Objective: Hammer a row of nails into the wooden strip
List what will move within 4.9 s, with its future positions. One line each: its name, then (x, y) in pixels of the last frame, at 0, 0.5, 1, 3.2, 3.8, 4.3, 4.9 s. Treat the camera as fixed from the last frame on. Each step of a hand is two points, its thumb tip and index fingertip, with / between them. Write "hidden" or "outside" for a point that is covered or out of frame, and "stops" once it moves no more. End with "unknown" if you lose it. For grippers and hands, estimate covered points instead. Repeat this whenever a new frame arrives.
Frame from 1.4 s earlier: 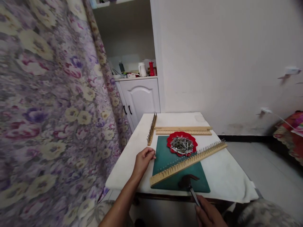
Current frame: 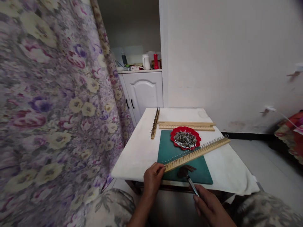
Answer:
claw hammer: (191, 182) (173, 171) (173, 170) hidden hidden (195, 185) (194, 185)
metal nail: hidden hidden hidden hidden (173, 135) (157, 163) (159, 166)
left hand: (164, 168)/(166, 171) (163, 169)/(166, 171) (163, 169)/(165, 172) (177, 138)/(177, 139) (175, 136)/(174, 135) (158, 159)/(156, 160) (159, 166)/(159, 167)
right hand: (193, 195)/(188, 189) (177, 183)/(172, 178) (177, 183)/(171, 178) unknown

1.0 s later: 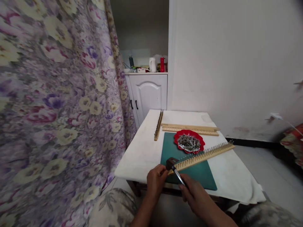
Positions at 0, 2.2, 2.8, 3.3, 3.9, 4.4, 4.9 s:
claw hammer: (177, 173) hidden hidden (199, 189) (198, 189) (198, 189) (193, 187)
metal nail: hidden hidden (178, 138) (161, 164) (163, 168) stops
left hand: (167, 171)/(169, 174) (181, 140)/(181, 142) (179, 138)/(179, 137) (162, 161)/(161, 161) (163, 167)/(163, 169) stops

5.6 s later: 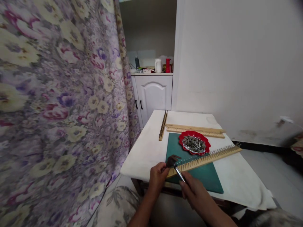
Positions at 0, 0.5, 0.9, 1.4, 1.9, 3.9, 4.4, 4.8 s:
claw hammer: (178, 171) (178, 171) (199, 184) (207, 190) (207, 188) hidden hidden hidden
metal nail: hidden hidden hidden hidden hidden hidden (187, 135) (176, 138)
left hand: (168, 169)/(169, 171) (169, 168)/(169, 170) (169, 170)/(170, 169) (169, 168)/(169, 167) (170, 176)/(169, 168) (189, 139)/(188, 139) (188, 134)/(186, 137) (176, 135)/(175, 136)
right hand: (181, 182)/(175, 176) (182, 182)/(176, 178) (203, 198)/(196, 193) (210, 201)/(202, 196) (212, 200)/(201, 195) unknown

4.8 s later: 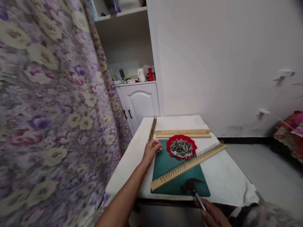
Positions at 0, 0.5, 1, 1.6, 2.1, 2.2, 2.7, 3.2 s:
claw hammer: hidden (197, 199) (197, 198) (195, 199) (168, 186) (167, 185) (166, 187) (176, 189)
metal nail: (160, 147) (155, 185) (157, 182) (159, 183) stops
left hand: (161, 145)/(160, 145) (154, 183)/(154, 184) (157, 183)/(158, 184) (158, 184)/(160, 186) stops

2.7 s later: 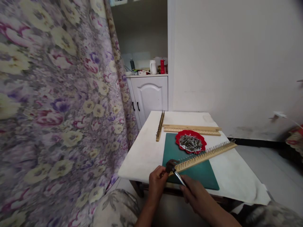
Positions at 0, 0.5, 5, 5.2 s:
claw hammer: (177, 174) (188, 177) hidden (217, 173)
metal nail: hidden hidden (182, 146) (198, 182)
left hand: (168, 172)/(169, 175) (168, 172)/(169, 174) (182, 146)/(181, 147) (194, 182)/(193, 184)
right hand: (182, 186)/(176, 183) (191, 190)/(185, 186) unknown

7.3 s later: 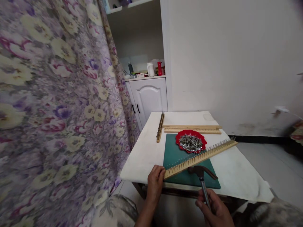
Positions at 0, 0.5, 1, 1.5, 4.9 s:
claw hammer: (203, 183) (190, 178) (169, 171) (170, 171) (213, 183)
left hand: (165, 170)/(167, 173) (165, 170)/(167, 174) (164, 171)/(166, 175) (163, 172)/(165, 177) (155, 166)/(155, 169)
right hand: (197, 199)/(199, 196) (192, 192)/(188, 189) (173, 183)/(168, 177) (174, 183)/(169, 177) (216, 194)/(210, 189)

